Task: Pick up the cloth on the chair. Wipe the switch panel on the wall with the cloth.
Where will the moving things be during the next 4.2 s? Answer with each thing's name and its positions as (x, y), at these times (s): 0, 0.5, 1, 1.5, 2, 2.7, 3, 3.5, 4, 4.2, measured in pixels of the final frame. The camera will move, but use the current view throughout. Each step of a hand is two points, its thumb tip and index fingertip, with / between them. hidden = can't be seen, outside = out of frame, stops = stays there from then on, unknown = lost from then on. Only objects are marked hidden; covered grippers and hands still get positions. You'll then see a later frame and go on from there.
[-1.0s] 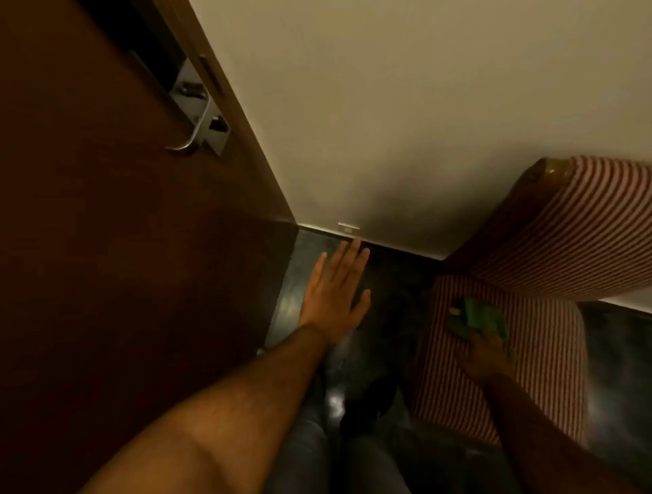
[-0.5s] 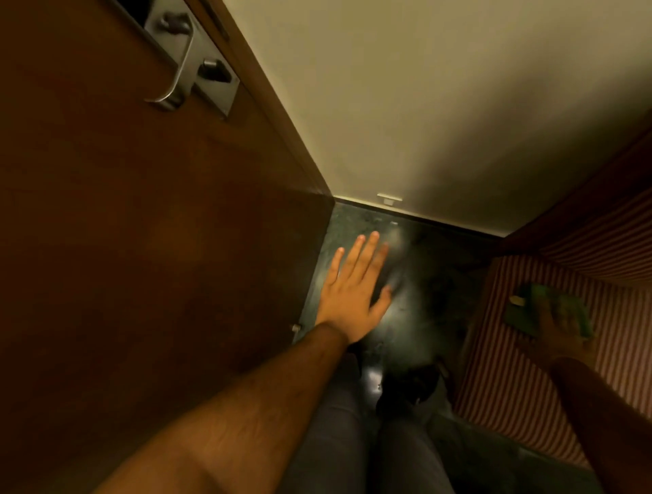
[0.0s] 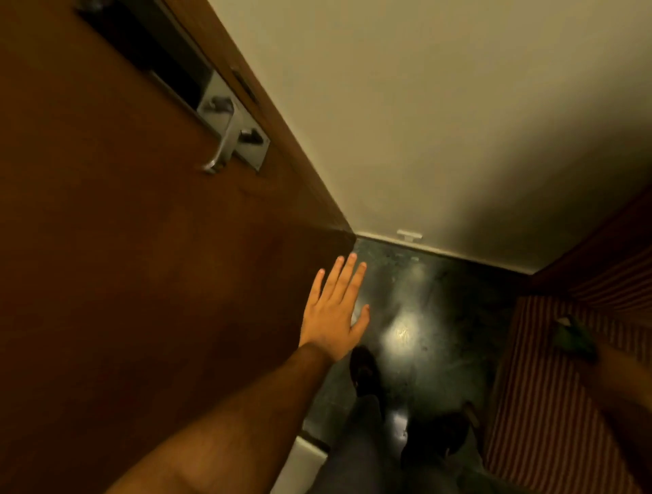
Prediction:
folded green cloth: (583, 311) (587, 190) hidden outside outside outside outside outside outside outside
left hand: (365, 304)/(358, 261) (382, 125)/(348, 24) unknown

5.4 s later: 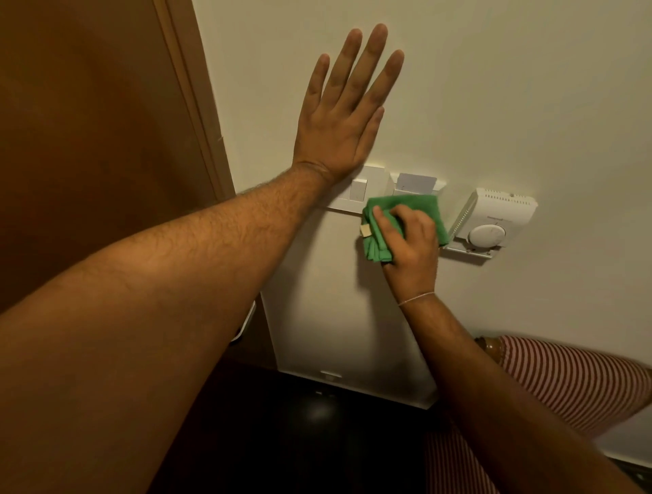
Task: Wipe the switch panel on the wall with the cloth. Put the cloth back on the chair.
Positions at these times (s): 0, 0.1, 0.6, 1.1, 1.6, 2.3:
folded green cloth: (402, 226) (403, 239) (425, 223) (522, 166) (471, 442) (466, 463)
left hand: (369, 107)/(384, 49) (371, 107)/(386, 51) (368, 116)/(382, 57) (402, 193)/(389, 136) (401, 412)/(397, 372) (365, 458)/(362, 417)
right hand: (383, 231)/(388, 206) (385, 249)/(391, 222) (404, 233)/(416, 197) (507, 179)/(520, 135) (466, 460)/(458, 426) (449, 493)/(464, 462)

